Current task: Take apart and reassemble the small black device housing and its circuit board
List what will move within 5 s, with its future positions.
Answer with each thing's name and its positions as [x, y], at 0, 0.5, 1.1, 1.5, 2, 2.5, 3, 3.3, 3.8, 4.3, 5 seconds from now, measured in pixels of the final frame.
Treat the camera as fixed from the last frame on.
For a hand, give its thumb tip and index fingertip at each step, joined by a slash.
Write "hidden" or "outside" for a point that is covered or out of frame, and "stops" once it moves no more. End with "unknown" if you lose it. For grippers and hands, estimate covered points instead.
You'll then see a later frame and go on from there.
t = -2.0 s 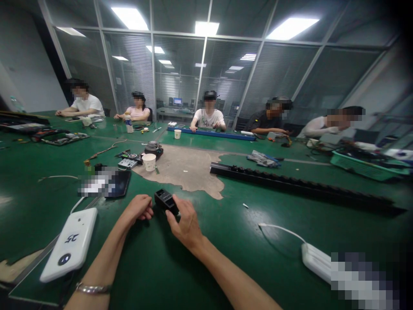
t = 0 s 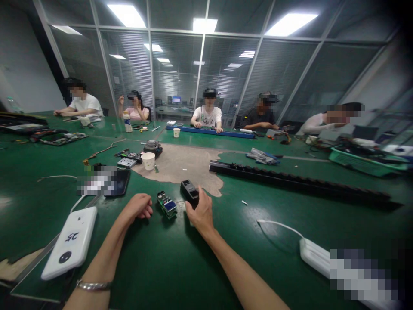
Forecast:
small black device housing: [190, 193] [177, 191] [167, 204] [168, 205] [168, 197] [187, 192] [188, 194] [186, 191] [168, 199] [167, 206] [170, 196]
right hand: [190, 203]/[199, 187] [181, 203]/[187, 186] [170, 214]/[173, 195] [168, 217]/[175, 194] [172, 210]/[177, 191] [189, 199]/[194, 187] [189, 202]/[198, 187] [188, 200]/[194, 187] [172, 211]/[175, 193] [170, 217]/[172, 197] [175, 208]/[179, 191]

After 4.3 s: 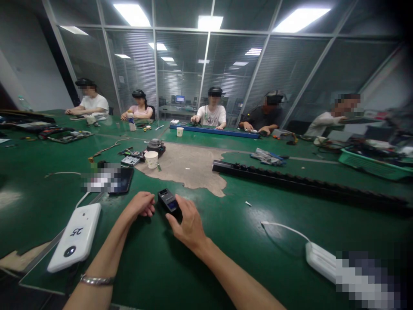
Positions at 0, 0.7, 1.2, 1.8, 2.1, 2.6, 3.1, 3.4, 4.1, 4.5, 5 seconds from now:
small black device housing: [170, 205] [172, 195] [191, 190] [189, 192] [187, 188] [171, 197] [169, 205] [170, 206] [187, 189] [188, 192] [188, 193]
right hand: [172, 215]/[175, 196] [177, 206]/[181, 190] [193, 197]/[197, 185] [192, 199]/[199, 186] [190, 198]/[196, 185] [175, 209]/[179, 191] [172, 216]/[175, 199] [173, 217]/[173, 199] [191, 196]/[195, 186] [193, 200]/[196, 187] [192, 200]/[196, 187]

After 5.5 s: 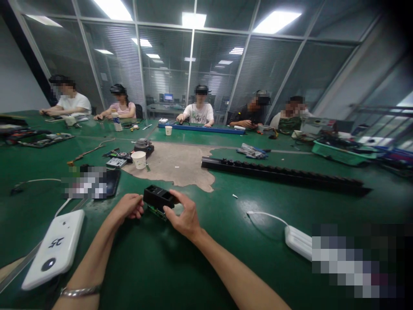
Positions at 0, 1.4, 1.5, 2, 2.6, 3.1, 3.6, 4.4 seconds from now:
small black device housing: [160, 199] [172, 189] [177, 189] [176, 193] [167, 190] [157, 202] [156, 206] [157, 208]
right hand: [168, 208]/[171, 191] [176, 199]/[180, 184] [179, 196]/[183, 183] [178, 200]/[183, 184] [173, 200]/[177, 184] [165, 214]/[163, 195] [163, 218]/[159, 199] [161, 220]/[160, 200]

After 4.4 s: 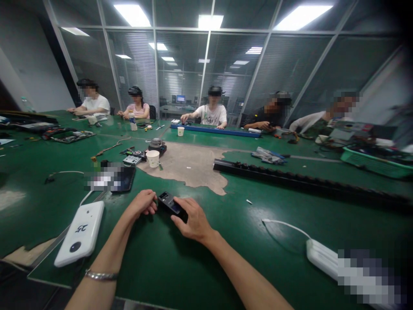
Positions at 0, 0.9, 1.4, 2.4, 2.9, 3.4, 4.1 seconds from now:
small black device housing: [172, 206] [190, 191] [190, 192] [170, 201] [171, 207] [172, 200] [186, 189]
right hand: [175, 218]/[175, 198] [193, 198]/[195, 186] [193, 198]/[198, 186] [176, 211]/[176, 195] [173, 217]/[175, 197] [177, 209]/[178, 194] [190, 196]/[193, 184]

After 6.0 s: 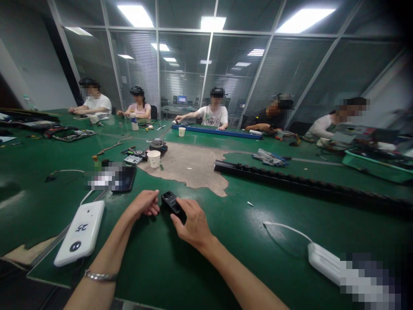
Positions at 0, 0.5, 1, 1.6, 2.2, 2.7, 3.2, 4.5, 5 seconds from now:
small black device housing: [174, 206] [173, 206] [189, 190] [193, 190] [189, 189] [180, 191] [173, 204] [190, 190] [189, 192]
left hand: [161, 189]/[158, 201] [158, 199]/[158, 202] [158, 197]/[158, 201] [163, 187]/[161, 199] stops
right hand: [175, 216]/[176, 199] [176, 214]/[178, 196] [191, 199]/[195, 185] [194, 199]/[201, 184] [192, 196]/[197, 183] [184, 202]/[189, 185] [175, 215]/[177, 197] [192, 197]/[196, 186] [191, 200]/[199, 185]

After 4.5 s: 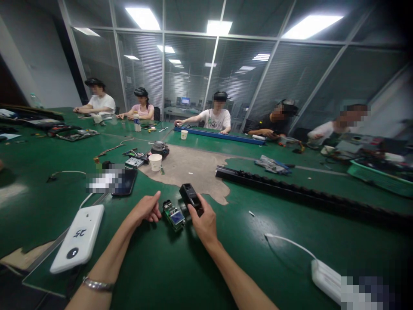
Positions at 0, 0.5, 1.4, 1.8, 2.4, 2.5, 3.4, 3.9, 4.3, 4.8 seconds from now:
small black device housing: [191, 198] [190, 200] [175, 208] [172, 215] [174, 213] [176, 207] [195, 200] [193, 200] [173, 210] [174, 216]
left hand: [162, 193]/[158, 209] [162, 192]/[158, 209] [162, 193]/[160, 208] [161, 193]/[159, 207] [161, 192]/[159, 208] [160, 191]/[159, 208] [161, 192]/[159, 209] [162, 197]/[160, 205] [160, 199]/[159, 205] [159, 203]/[160, 208]
right hand: [193, 206]/[197, 194] [191, 209]/[200, 193] [178, 220]/[182, 201] [175, 226]/[177, 207] [176, 222]/[179, 204] [179, 216]/[184, 199] [194, 206]/[204, 191] [195, 206]/[198, 195] [177, 221]/[178, 205] [174, 225]/[178, 209]

